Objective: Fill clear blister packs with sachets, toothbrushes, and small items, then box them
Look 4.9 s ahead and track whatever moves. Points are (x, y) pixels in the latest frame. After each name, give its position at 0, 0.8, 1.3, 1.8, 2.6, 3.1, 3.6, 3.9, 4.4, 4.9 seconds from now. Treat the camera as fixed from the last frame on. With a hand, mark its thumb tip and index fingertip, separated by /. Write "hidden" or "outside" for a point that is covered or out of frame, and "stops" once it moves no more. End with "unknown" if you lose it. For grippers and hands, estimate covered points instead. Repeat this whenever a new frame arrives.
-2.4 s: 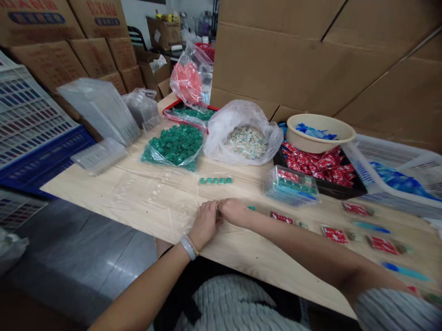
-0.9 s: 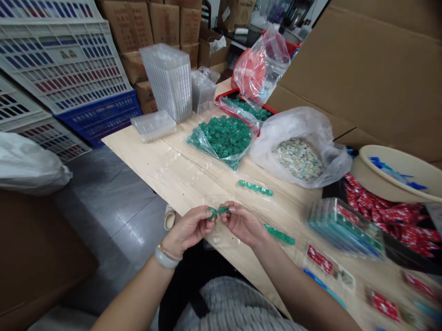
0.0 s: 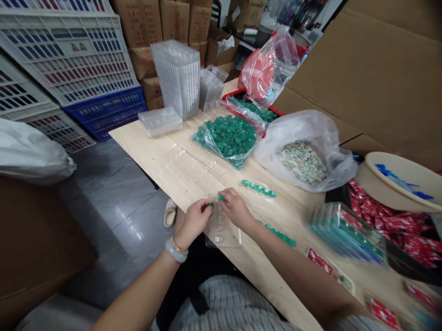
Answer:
small green cube: (220, 198) (224, 201) (223, 204) (227, 199) (224, 200) (228, 206) (225, 202) stops
small green cube: (209, 205) (212, 206) (213, 206) (218, 199) (213, 202) (221, 209) (230, 218) (231, 227) (224, 212) (225, 211)
left hand: (211, 207)/(215, 206) (214, 207)/(218, 206) (216, 209)/(221, 206) (220, 199)/(221, 197) (217, 206)/(219, 199) (228, 214)/(236, 205) (237, 221)/(237, 220) (233, 229)/(234, 231) (222, 234)/(225, 220) (223, 236)/(229, 221)
right hand: (221, 202)/(214, 195) (225, 203)/(219, 198) (228, 206)/(219, 201) (230, 203)/(224, 196) (225, 204)/(226, 200) (233, 214)/(231, 212) (243, 220)/(240, 218) (241, 231)/(237, 227) (230, 214)/(223, 208) (228, 214)/(219, 209)

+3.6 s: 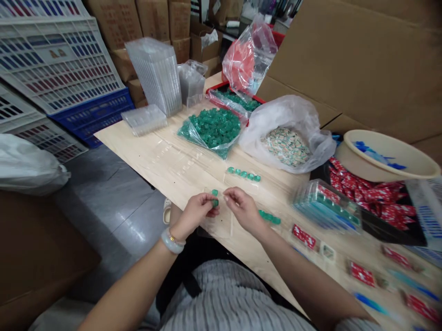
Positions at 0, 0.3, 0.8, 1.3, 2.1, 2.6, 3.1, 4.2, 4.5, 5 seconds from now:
clear blister pack: (218, 219) (218, 219) (216, 213) (215, 211) (217, 208) stops
small green cube: (215, 202) (217, 211) (212, 199) stops
small green cube: hidden hidden hidden hidden hidden (204, 169) (204, 207) (216, 195) (220, 191) (222, 195)
left hand: (218, 203)/(219, 203) (215, 211)/(218, 213) (208, 218)/(211, 206) (209, 220)/(214, 206) (210, 122)/(215, 121) (213, 166)/(211, 171) (207, 206)/(208, 205) (216, 180)/(217, 185) (219, 187)/(223, 186) (219, 194)/(219, 199)
right hand: (224, 202)/(221, 200) (223, 213)/(220, 209) (215, 199)/(208, 195) (214, 199)/(204, 196) (226, 129)/(220, 124) (221, 201)/(219, 197) (217, 209)/(210, 204) (217, 183)/(209, 181) (220, 191)/(221, 190) (218, 200)/(223, 196)

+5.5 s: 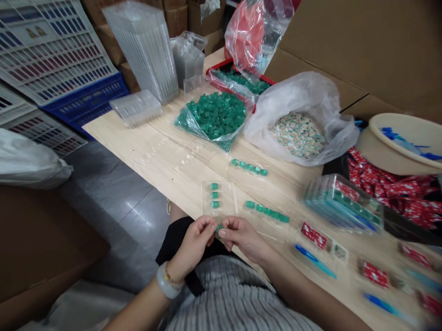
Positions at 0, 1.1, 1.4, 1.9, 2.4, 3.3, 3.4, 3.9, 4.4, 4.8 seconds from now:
small green cube: (219, 230) (216, 215) (218, 213) (218, 212) hidden hidden hidden (219, 211) stops
small green cube: hidden hidden hidden hidden hidden hidden hidden (235, 141) (217, 220) (218, 221)
small green cube: hidden hidden hidden hidden hidden hidden hidden (219, 125) (204, 219) (203, 217)
left hand: (218, 223)/(215, 231) (212, 211)/(216, 212) (213, 215)/(220, 211) (214, 216)/(219, 213) (209, 211)/(216, 208) (235, 83)/(234, 86) (231, 102)/(230, 103) (217, 127)/(224, 125) (207, 217)/(209, 218) (206, 215)/(209, 212)
right hand: (219, 232)/(228, 233) (221, 215)/(222, 217) (224, 216)/(224, 219) (223, 215)/(221, 213) (218, 216)/(212, 213) (222, 129)/(219, 131) (222, 130)/(220, 131) (235, 144)/(232, 142) (219, 225)/(215, 221) (218, 223)/(215, 214)

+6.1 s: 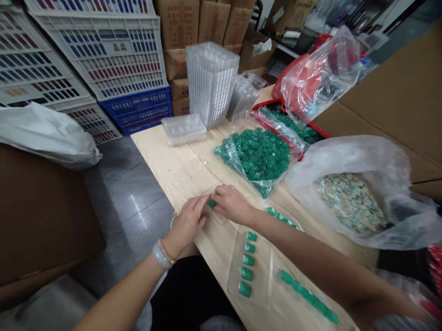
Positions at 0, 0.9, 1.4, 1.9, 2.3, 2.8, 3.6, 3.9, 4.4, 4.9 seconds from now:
small green cube: hidden hidden (234, 169) (214, 205) (219, 209) (230, 210) (227, 203) stops
small green cube: hidden hidden hidden (271, 169) (224, 205) (227, 203) (231, 200) stops
left hand: (204, 214)/(210, 197) (249, 164)/(248, 163) (236, 170)/(241, 166) (214, 204)/(218, 200) (216, 210)/(224, 206) (225, 210)/(230, 207) (226, 208)/(231, 199) (260, 176)/(260, 175) (275, 158)/(275, 159) (276, 153)/(276, 150)
right hand: (213, 208)/(211, 200) (263, 163)/(258, 159) (263, 155)/(258, 153) (260, 171)/(255, 163) (227, 206)/(223, 206) (234, 211)/(231, 209) (239, 202)/(236, 190) (287, 171)/(280, 170) (274, 173)/(272, 175) (273, 175)/(272, 174)

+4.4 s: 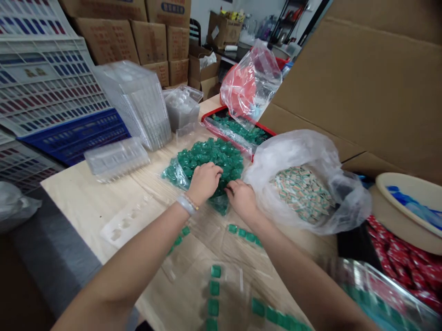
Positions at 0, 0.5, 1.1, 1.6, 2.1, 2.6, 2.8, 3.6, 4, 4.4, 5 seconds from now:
small green cube: hidden hidden (194, 223) (197, 223) hidden hidden hidden hidden (199, 234) stops
small green cube: hidden (218, 165) hidden hidden (203, 225) (201, 230) (203, 231) (212, 239) (209, 226) stops
left hand: (220, 175)/(222, 174) (220, 168)/(222, 163) (192, 219)/(189, 219) (188, 228)/(196, 222) (201, 232)/(204, 230) (208, 237)/(213, 225) (216, 235)/(225, 235) (211, 240)/(217, 236) (194, 248)/(198, 233) (192, 246)/(199, 233) (219, 160)/(221, 159)
right hand: (226, 188)/(226, 189) (226, 190)/(226, 189) (194, 221)/(199, 224) (201, 219)/(199, 226) (214, 226)/(211, 226) (210, 241)/(203, 233) (215, 244)/(206, 230) (212, 240)/(212, 242) (211, 229)/(207, 225) (208, 232)/(201, 228) (239, 152)/(234, 151)

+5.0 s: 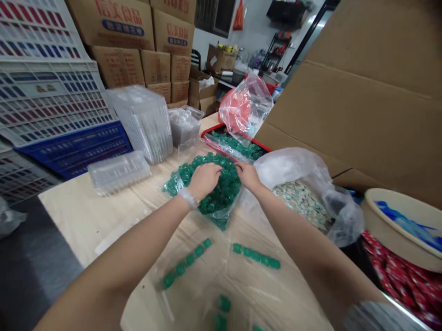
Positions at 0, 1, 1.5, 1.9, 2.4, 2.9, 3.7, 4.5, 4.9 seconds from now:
small green cube: hidden (224, 174) (198, 195) (173, 219) (76, 258) (118, 250) (142, 211) (148, 209) (148, 211)
small green cube: hidden hidden hidden hidden (64, 264) (111, 253) (130, 228) (131, 229) (127, 230)
left hand: (220, 175)/(222, 173) (228, 178)/(230, 172) (196, 195)/(197, 189) (171, 222)/(176, 212) (70, 262)/(80, 249) (113, 251)/(119, 242) (128, 230)/(139, 225) (129, 231)/(139, 225) (123, 229)/(133, 222)
right hand: (238, 167)/(233, 166) (228, 170)/(230, 171) (201, 198)/(205, 191) (178, 227)/(181, 223) (137, 222)/(140, 222) (119, 258)/(124, 258) (141, 211)/(146, 205) (152, 206)/(146, 206) (148, 213)/(141, 208)

